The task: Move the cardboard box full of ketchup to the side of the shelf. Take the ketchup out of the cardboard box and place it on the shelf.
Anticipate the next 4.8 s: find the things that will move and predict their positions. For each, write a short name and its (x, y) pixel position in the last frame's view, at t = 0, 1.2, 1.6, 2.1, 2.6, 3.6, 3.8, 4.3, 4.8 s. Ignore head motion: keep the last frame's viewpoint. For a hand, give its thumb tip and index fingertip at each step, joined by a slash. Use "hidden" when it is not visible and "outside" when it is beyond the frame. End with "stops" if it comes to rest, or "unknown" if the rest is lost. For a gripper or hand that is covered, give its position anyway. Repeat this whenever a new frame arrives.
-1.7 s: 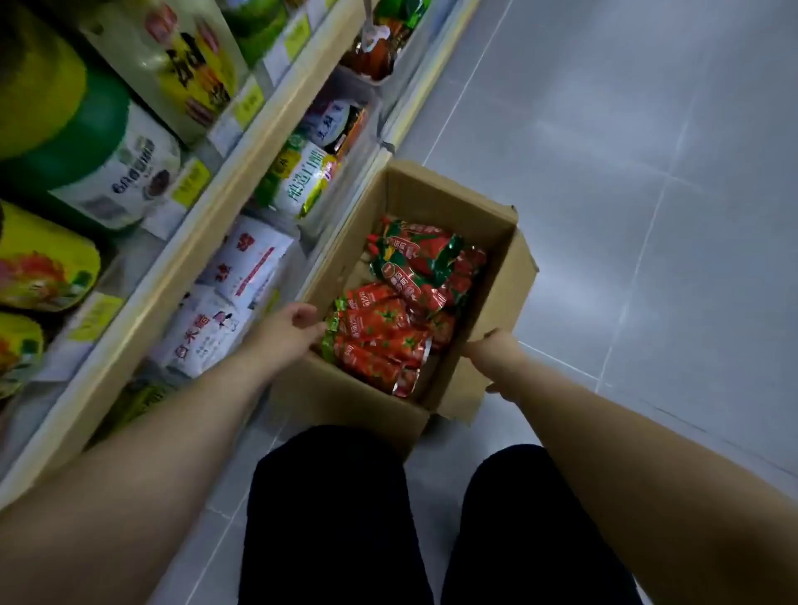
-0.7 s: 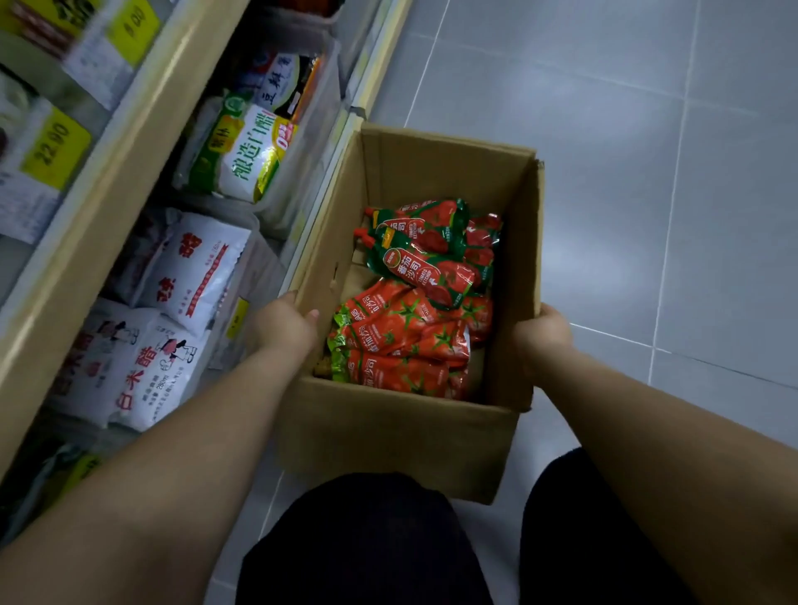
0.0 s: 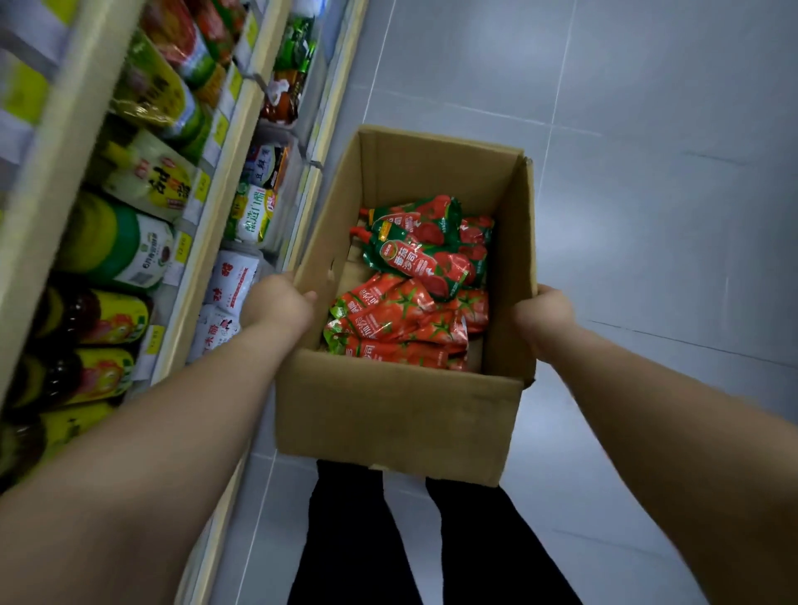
open cardboard box: (418, 287) (503, 42) outside outside (429, 65) (411, 101) stops
left hand: (311, 290)/(293, 285) outside outside outside (376, 12)/(363, 20) outside outside outside outside
right hand: (520, 314)/(511, 299) outside outside outside (502, 17)/(495, 14) outside outside outside outside

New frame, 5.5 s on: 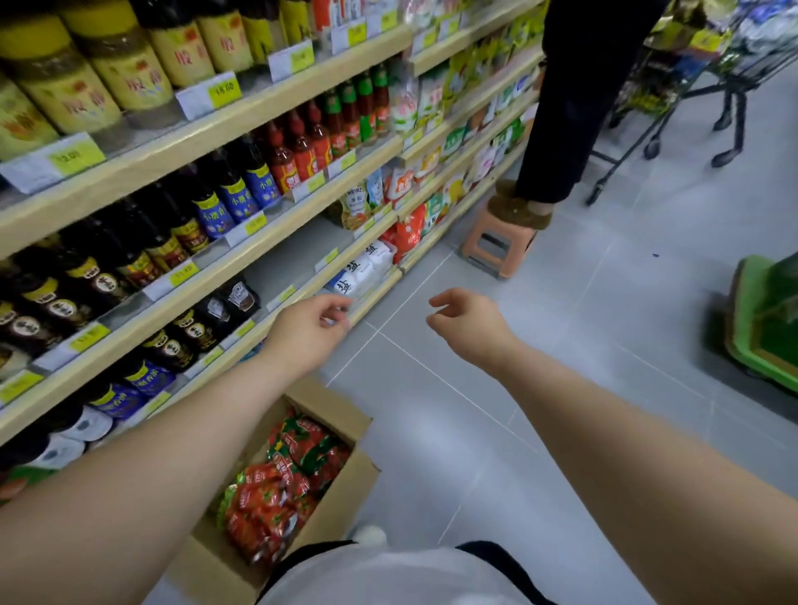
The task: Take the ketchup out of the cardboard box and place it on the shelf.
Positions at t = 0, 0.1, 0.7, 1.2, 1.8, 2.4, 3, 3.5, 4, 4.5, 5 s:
green and red ketchup pouch with red cap: (286, 471) (286, 471) (286, 471) (286, 471) (286, 471) (288, 461) (299, 429) (291, 355) (336, 262) (352, 228) (360, 224)
left hand: (346, 320)/(355, 305) (340, 312)/(349, 298) (282, 379)/(280, 363) (200, 425)/(213, 423) (295, 460)/(294, 462) (298, 458)/(300, 466) (309, 429)/(306, 438) (305, 359)/(296, 357) (332, 271)/(324, 268) (349, 240)/(337, 241) (351, 248)/(349, 238)
right hand: (435, 316)/(432, 304) (423, 300)/(418, 291) (360, 304)/(347, 300) (261, 349)/(253, 348) (298, 424)/(294, 423) (288, 449)/(300, 444) (313, 428)/(303, 426) (313, 361)/(297, 343) (346, 261)/(340, 252) (362, 239)/(364, 228) (366, 241)/(361, 237)

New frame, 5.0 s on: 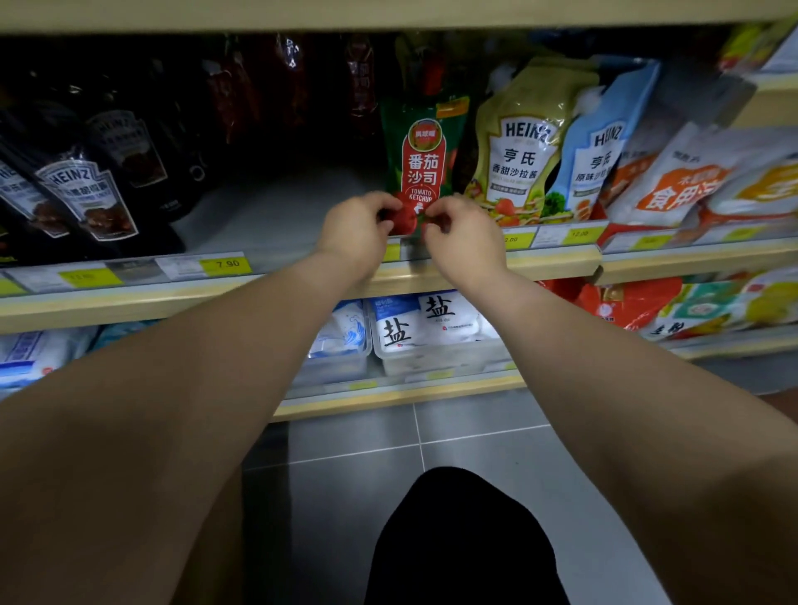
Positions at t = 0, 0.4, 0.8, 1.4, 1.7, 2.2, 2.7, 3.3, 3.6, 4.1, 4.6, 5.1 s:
green and red ketchup pouch with red cap: (423, 160) (424, 143) (433, 136) (413, 152) (413, 152) (413, 152) (413, 152) (413, 152) (413, 152) (413, 152) (413, 152) hidden
green and red ketchup pouch with red cap: hidden hidden hidden hidden outside (20, 578) (14, 584) outside outside (197, 251) (422, 178) (441, 154)
left hand: (387, 221)/(397, 200) (380, 212)/(398, 174) (400, 206)/(392, 147) (164, 393)/(167, 356) (13, 548)/(18, 512) outside (17, 588)/outside (5, 496)/(27, 499) (28, 433)/(45, 418) (219, 300)/(208, 273) (391, 205)/(380, 181) (423, 199)/(409, 197)
right hand: (430, 222)/(426, 210) (424, 215)/(424, 182) (426, 214)/(436, 183) (212, 378)/(204, 351) (84, 506)/(82, 482) (34, 579)/(85, 538) (29, 580)/(64, 558) (13, 546)/(42, 499) (59, 506)/(90, 435) (223, 316)/(252, 271) (416, 215)/(426, 189) (441, 203)/(465, 191)

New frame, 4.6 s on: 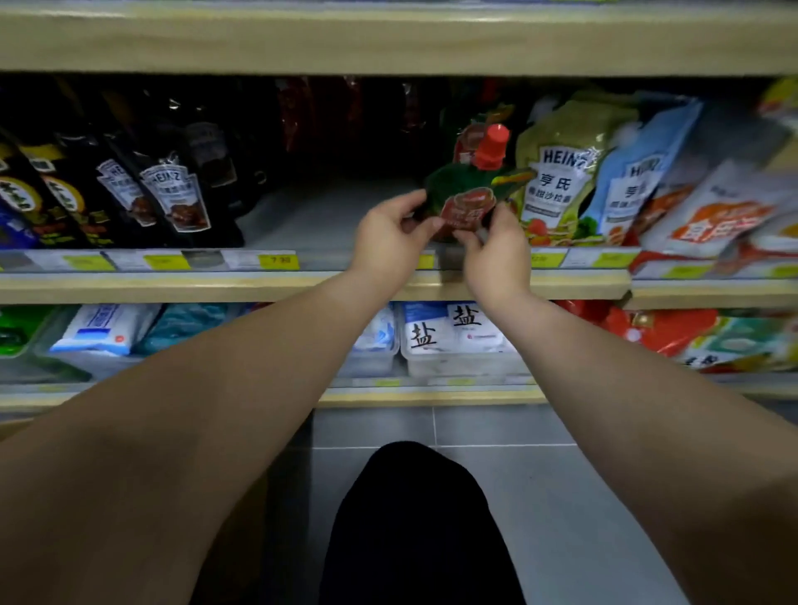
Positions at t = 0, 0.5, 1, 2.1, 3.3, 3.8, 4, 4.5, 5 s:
green and red ketchup pouch with red cap: (468, 200) (481, 178) (479, 172) stops
green and red ketchup pouch with red cap: hidden hidden hidden hidden (162, 482) (163, 484) (161, 484) (112, 458) (156, 356)
left hand: (437, 221)/(429, 198) (466, 217)/(454, 214) (444, 226)/(454, 209) (349, 292)/(358, 270) (164, 510)/(173, 503) (156, 530)/(158, 487) (143, 530)/(152, 482) (101, 521)/(116, 451) (174, 424)/(172, 390)
right hand: (459, 231)/(470, 208) (483, 222)/(507, 213) (482, 233)/(477, 230) (394, 290)/(394, 275) (181, 469)/(195, 472) (161, 486)/(184, 480) (153, 486)/(185, 473) (90, 474)/(128, 449) (183, 423)/(189, 380)

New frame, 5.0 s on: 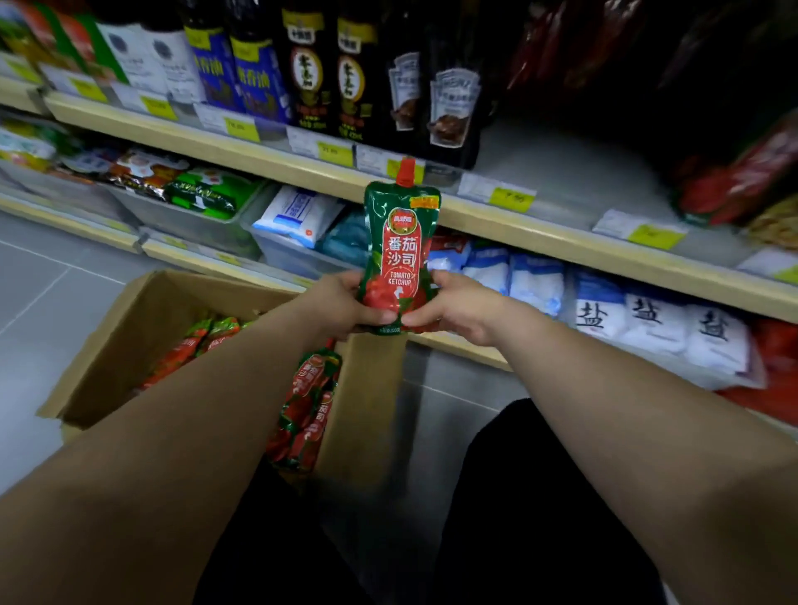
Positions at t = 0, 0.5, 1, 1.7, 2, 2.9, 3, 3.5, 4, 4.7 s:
green and red ketchup pouch with red cap: (399, 256) (646, 172) outside outside outside stops
green and red ketchup pouch with red cap: (324, 374) (324, 374) (324, 374) (324, 374) (324, 374) (324, 374) (324, 374) (308, 370) (314, 372) (297, 327)
left hand: (397, 323)/(392, 292) (606, 242)/(591, 199) (759, 209)/(751, 175) (741, 200)/(712, 185) (740, 211)/(735, 183) (414, 321)/(417, 289) (371, 329)/(371, 300) (298, 377)/(289, 368) (301, 389)/(298, 381) (288, 378)/(287, 350)
right hand: (401, 325)/(400, 287) (602, 253)/(620, 211) (787, 220)/outside outside outside (456, 315)/(458, 297) (412, 322)/(413, 307) (302, 366)/(311, 371) (304, 373)/(314, 384) (285, 337)/(298, 334)

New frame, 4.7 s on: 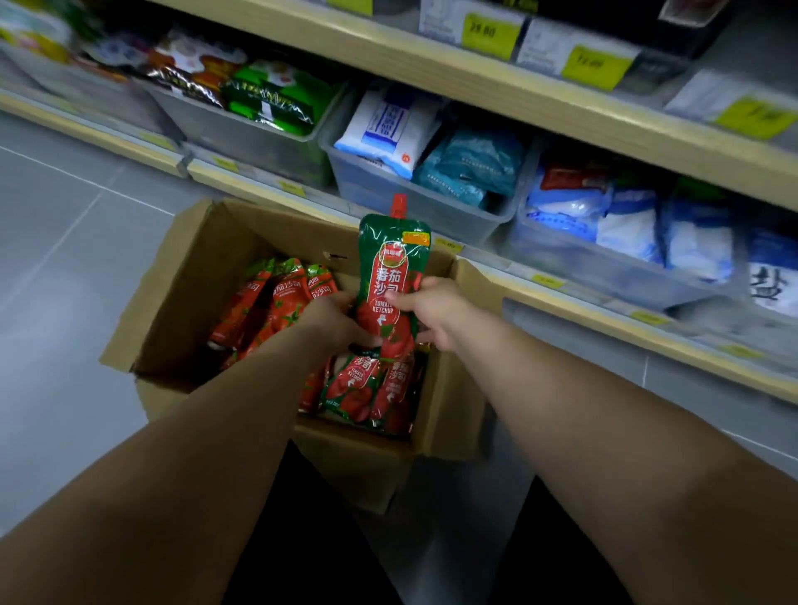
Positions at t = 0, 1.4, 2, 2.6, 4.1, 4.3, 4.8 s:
green and red ketchup pouch with red cap: (390, 284) outside outside outside hidden hidden hidden
green and red ketchup pouch with red cap: (354, 380) (354, 380) (354, 380) (354, 380) (354, 380) (354, 380) (358, 360)
left hand: (383, 347)/(373, 309) outside outside outside (391, 324)/(386, 312) (366, 373)/(357, 357) (359, 387)/(355, 362)
right hand: (380, 297)/(390, 292) outside outside outside (424, 315)/(417, 302) (390, 345)/(389, 349) (375, 349)/(377, 353)

